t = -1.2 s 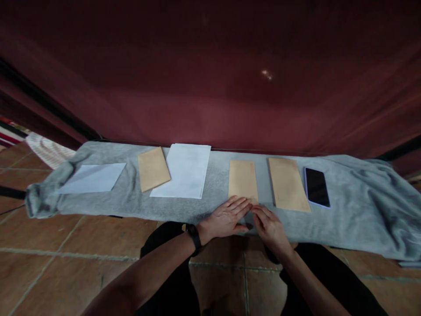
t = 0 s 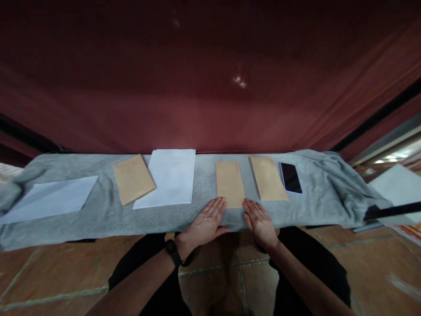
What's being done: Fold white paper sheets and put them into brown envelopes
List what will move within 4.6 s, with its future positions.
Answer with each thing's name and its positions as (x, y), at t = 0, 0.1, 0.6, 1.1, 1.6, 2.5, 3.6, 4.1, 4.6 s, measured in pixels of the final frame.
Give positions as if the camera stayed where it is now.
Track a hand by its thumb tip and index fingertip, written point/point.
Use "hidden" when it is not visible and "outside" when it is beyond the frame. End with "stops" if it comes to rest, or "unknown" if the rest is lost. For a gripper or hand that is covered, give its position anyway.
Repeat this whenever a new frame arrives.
left hand: (229, 230)/(227, 206) (228, 229)/(226, 206) (236, 230)/(236, 207) (237, 231)/(237, 208) (236, 230)/(237, 208) (237, 231)/(237, 207) (227, 226)/(231, 210) (223, 215)/(226, 213) (226, 212)/(231, 211)
right hand: (246, 215)/(242, 203) (247, 214)/(242, 203) (231, 198)/(228, 187) (228, 178)/(231, 168) (216, 180)/(216, 171) (230, 188)/(230, 176) (242, 221)/(240, 203) (246, 215)/(243, 202) (247, 204)/(244, 199)

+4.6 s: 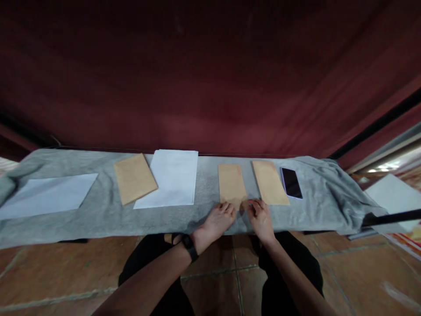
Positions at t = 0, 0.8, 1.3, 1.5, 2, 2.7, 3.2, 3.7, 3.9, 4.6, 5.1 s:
left hand: (228, 215)/(232, 214) (231, 216)/(237, 212) (237, 211)/(238, 202) (237, 204)/(238, 194) (237, 188)/(235, 178) (240, 188)/(240, 179) (241, 193)/(244, 185) (243, 200)/(246, 192) (245, 205)/(248, 196) (251, 228)/(252, 207) (251, 241)/(252, 217)
right hand: (249, 207)/(246, 202) (250, 203)/(247, 201) (245, 203)/(243, 198) (246, 203)/(243, 198) (246, 203)/(243, 198) (246, 203)/(243, 199) (247, 204)/(243, 200) (251, 203)/(247, 202) (251, 203)/(248, 202) (252, 203)/(249, 203) (239, 209)/(234, 200)

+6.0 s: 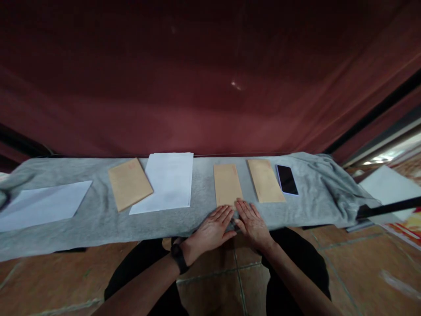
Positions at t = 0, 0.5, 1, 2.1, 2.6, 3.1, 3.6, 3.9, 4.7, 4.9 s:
brown envelope: (227, 185) (228, 186) (227, 185) (263, 171) (264, 179) stops
white paper sheet: (166, 182) (166, 182) (166, 182) (166, 182) (166, 182) (166, 182) (166, 185) (170, 185) (206, 184) (212, 185)
left hand: (235, 233)/(235, 213) (225, 223)/(225, 213) (216, 213)/(223, 211) (226, 206)/(229, 206) (210, 196)/(212, 197) (195, 198)/(187, 188) (189, 196)/(181, 193) (191, 198)/(188, 197) (228, 201)/(229, 193) (235, 199)/(235, 200)
right hand: (236, 221)/(235, 203) (240, 222)/(241, 206) (244, 216)/(242, 204) (267, 189)/(268, 196) (269, 195)/(270, 199) unknown

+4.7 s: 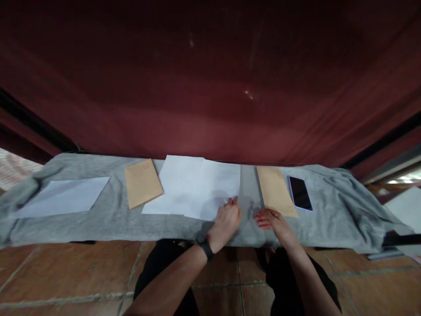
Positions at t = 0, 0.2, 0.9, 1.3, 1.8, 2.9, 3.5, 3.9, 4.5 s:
white paper sheet: (215, 190) (221, 190) (229, 194) stops
left hand: (236, 209)/(238, 201) (244, 208)/(244, 208) (217, 199)/(214, 192) (219, 192)/(216, 184) (211, 188)/(204, 179) (224, 201)/(214, 187) (230, 202)/(231, 189) (226, 204)/(224, 189) (219, 203)/(216, 186)
right hand: (260, 208)/(259, 215) (256, 205)/(254, 210) (253, 208)/(250, 208) (249, 198)/(244, 196) (236, 201)/(237, 189) (239, 204)/(244, 190) (234, 201)/(233, 188) (235, 206)/(237, 192) (239, 204)/(245, 190)

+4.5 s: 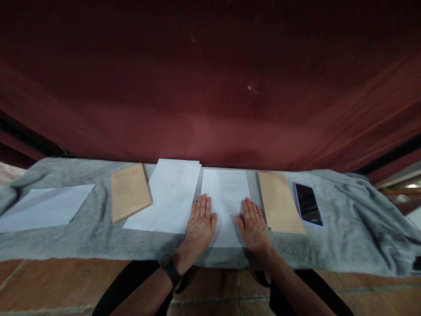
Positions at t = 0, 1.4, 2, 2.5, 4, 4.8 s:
left hand: (214, 215)/(211, 197) (229, 213)/(229, 197) (221, 192)/(223, 182) (216, 187)/(213, 176) (216, 186)/(212, 176) (219, 190)/(216, 178)
right hand: (237, 217)/(244, 200) (235, 206)/(233, 192) (225, 191)/(223, 183) (226, 184)/(229, 174) (225, 182)/(227, 173) (236, 188)/(239, 177)

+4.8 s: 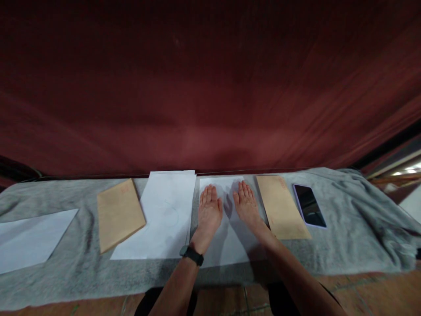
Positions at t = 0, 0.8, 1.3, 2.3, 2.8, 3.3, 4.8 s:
white paper sheet: (226, 218) (225, 217) (227, 217) (227, 217) (227, 213) (227, 207) (226, 211)
left hand: (218, 201)/(214, 187) (217, 223)/(210, 206) (230, 247)/(233, 226) (205, 268)/(226, 242) (204, 240)/(210, 235) (204, 214)/(202, 219) (202, 221)/(204, 208)
right hand: (236, 196)/(237, 184) (239, 225)/(243, 207) (233, 244)/(230, 223) (263, 227)/(246, 213) (263, 229)/(245, 214) (254, 221)/(249, 222) (253, 220)/(250, 209)

